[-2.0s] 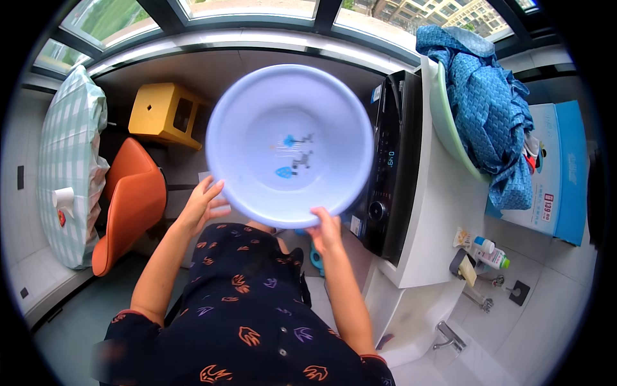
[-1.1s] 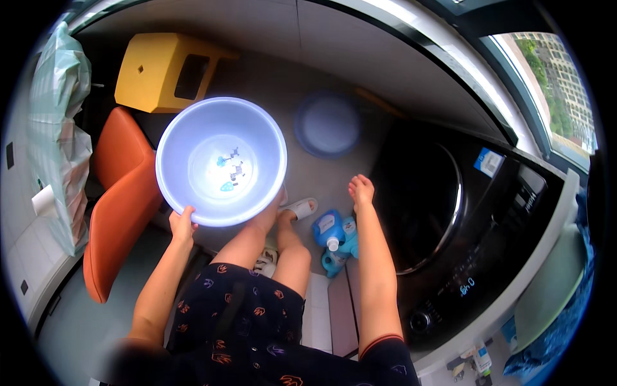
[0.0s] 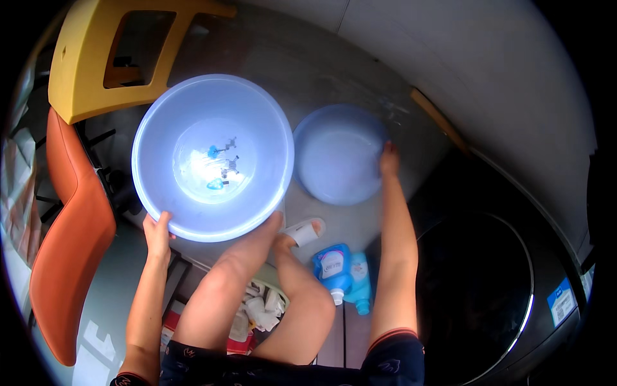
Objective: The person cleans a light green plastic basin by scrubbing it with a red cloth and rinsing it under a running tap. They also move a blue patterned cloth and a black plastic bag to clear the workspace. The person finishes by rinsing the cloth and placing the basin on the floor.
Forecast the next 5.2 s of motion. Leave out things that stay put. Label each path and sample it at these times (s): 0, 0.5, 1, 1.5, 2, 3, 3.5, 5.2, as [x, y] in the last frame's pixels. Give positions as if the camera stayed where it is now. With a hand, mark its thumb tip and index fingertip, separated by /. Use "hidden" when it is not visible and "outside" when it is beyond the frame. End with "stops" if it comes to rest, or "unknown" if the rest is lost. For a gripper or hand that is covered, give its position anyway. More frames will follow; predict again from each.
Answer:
large lavender basin with zebra print: [213, 157] [195, 172] [184, 195] [168, 229] [152, 259] [186, 271] outside hidden
small lavender basin with label: [341, 155] [334, 181] [312, 221] [391, 244] [348, 244] [247, 45] stops
left hand: [169, 212]/[169, 212] [151, 236]/[153, 232] [142, 269]/[144, 261] [142, 308]/[143, 293] [142, 332]/[142, 319] [156, 336]/[154, 319] outside/[123, 374] unknown
right hand: [387, 140]/[386, 145] [379, 181]/[381, 181] [313, 265]/[322, 258] [357, 323]/[349, 313] [343, 279]/[340, 265] [319, 278]/[314, 270] unknown

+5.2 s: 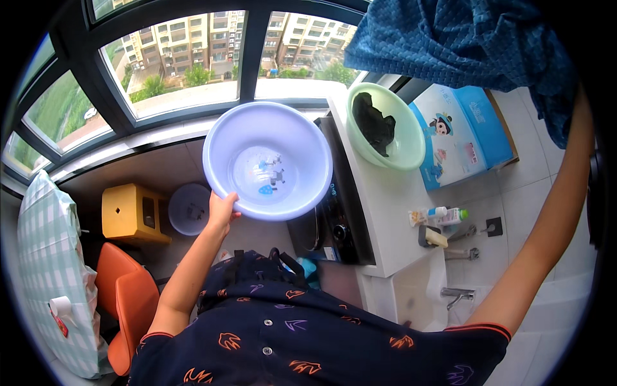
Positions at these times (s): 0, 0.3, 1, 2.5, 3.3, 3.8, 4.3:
large lavender basin with zebra print: [268, 161] [265, 147] [269, 244] [236, 264] [242, 261] [243, 262] [244, 243]
blue patterned cloth bundle: hidden [393, 44] [234, 182] [230, 230] [224, 225] [227, 222] [235, 223]
left hand: [233, 196]/[227, 186] [232, 181]/[225, 169] [195, 220]/[204, 213] [191, 252]/[193, 252] [196, 255]/[200, 256] [205, 252]/[207, 250] [215, 240]/[216, 239]

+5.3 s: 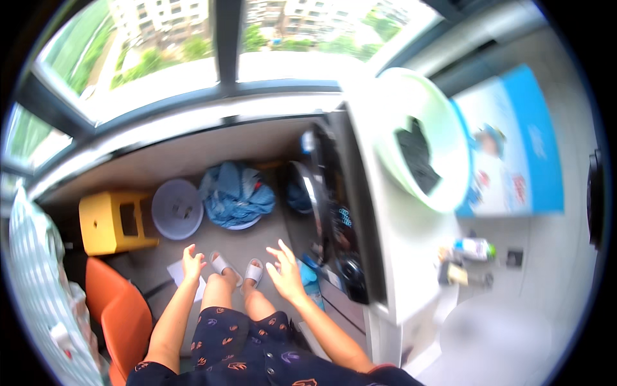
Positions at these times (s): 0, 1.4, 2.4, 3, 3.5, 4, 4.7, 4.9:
light green plastic basin: [422, 140] [429, 143] [427, 210] [417, 223] [382, 175] [408, 191] [365, 200] [389, 217]
black plastic bag: [417, 154] [411, 156] [463, 227] [462, 279] [439, 219] [442, 198] stops
left hand: [201, 256]/[195, 246] [382, 158]/[373, 148] [361, 223]/[359, 200] [338, 231]/[338, 208] [284, 195]/[287, 169] [306, 192]/[310, 168] [257, 248]/[250, 211] [289, 258]/[282, 222]
right hand: [271, 265]/[272, 248] [429, 191]/[430, 184] [462, 269]/[460, 265] [440, 307]/[442, 305] [428, 246]/[427, 244] [414, 301]/[418, 296] [368, 278]/[391, 264] [402, 309]/[410, 307]

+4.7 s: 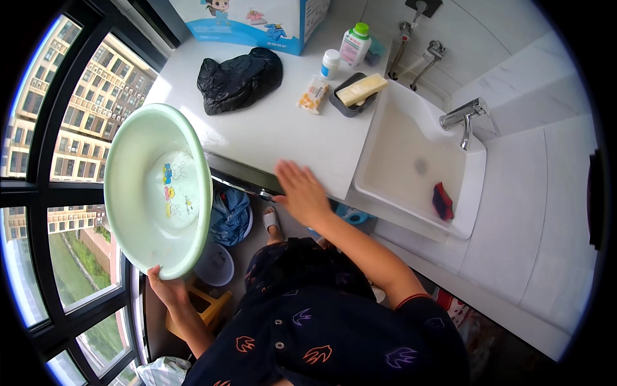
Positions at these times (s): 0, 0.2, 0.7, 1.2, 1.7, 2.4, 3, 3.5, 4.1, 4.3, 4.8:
light green plastic basin: [159, 191] [173, 179] [196, 191] [176, 194] [389, 203] [429, 168] [436, 154] [419, 142] [408, 141] stops
red and black scrubbing cloth: [443, 202] [443, 202] [443, 202] hidden hidden [447, 188] [438, 174] [423, 172] [374, 168] [388, 132] [381, 155]
left hand: [156, 267]/[153, 251] [162, 259]/[160, 242] [183, 271]/[181, 253] [181, 278]/[176, 262] [313, 232]/[312, 205] [410, 158]/[398, 142] [413, 179]/[418, 140] [398, 180]/[390, 145] [385, 177]/[374, 155] [380, 174]/[371, 152] [389, 180]/[379, 147]
right hand: [278, 196]/[285, 164] [386, 171]/[399, 158] [396, 168]/[398, 162] [426, 178]/[429, 166] [457, 203]/[457, 193] [441, 192]/[446, 181] [441, 175]/[444, 164] [422, 169]/[420, 157] [375, 178]/[364, 170] [384, 144]/[376, 134] [372, 167]/[368, 157]

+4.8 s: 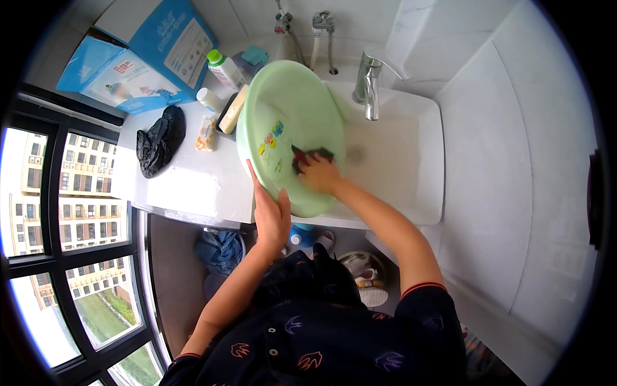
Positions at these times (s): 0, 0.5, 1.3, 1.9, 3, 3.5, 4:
red and black scrubbing cloth: [308, 159] [244, 150] [291, 176] [287, 112] [296, 135] [247, 123] [308, 162]
left hand: [281, 193]/[252, 166] [266, 189]/[252, 173] [269, 193]/[251, 178] stops
right hand: [302, 175]/[299, 165] [242, 170]/[237, 162] [290, 185]/[291, 162] [283, 123]/[288, 103] [300, 128]/[301, 123] [249, 118]/[248, 113] [307, 172]/[308, 154]

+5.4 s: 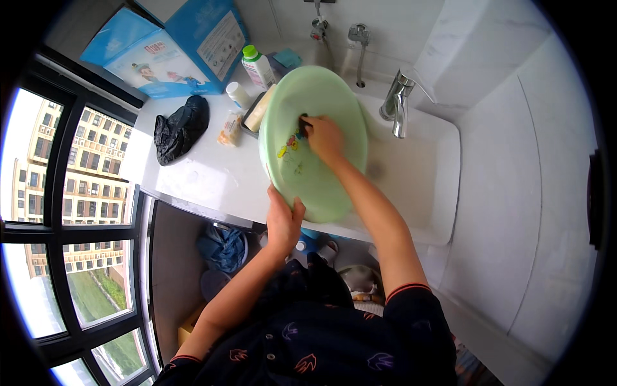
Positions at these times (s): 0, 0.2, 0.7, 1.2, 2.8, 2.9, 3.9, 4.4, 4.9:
red and black scrubbing cloth: [304, 125] [305, 119] [336, 181] [290, 182] [278, 173] [283, 177] [302, 182] [314, 114] [306, 179]
left hand: [297, 197]/[281, 181] [298, 199]/[279, 177] [293, 202]/[279, 184] [294, 205]/[282, 192] stops
right hand: [308, 125]/[306, 117] [302, 129]/[304, 117] [325, 190]/[324, 176] [295, 196]/[289, 184] [284, 182]/[276, 171] [290, 186]/[281, 176] [308, 189]/[311, 184] [309, 125]/[312, 117] [313, 188]/[301, 177]

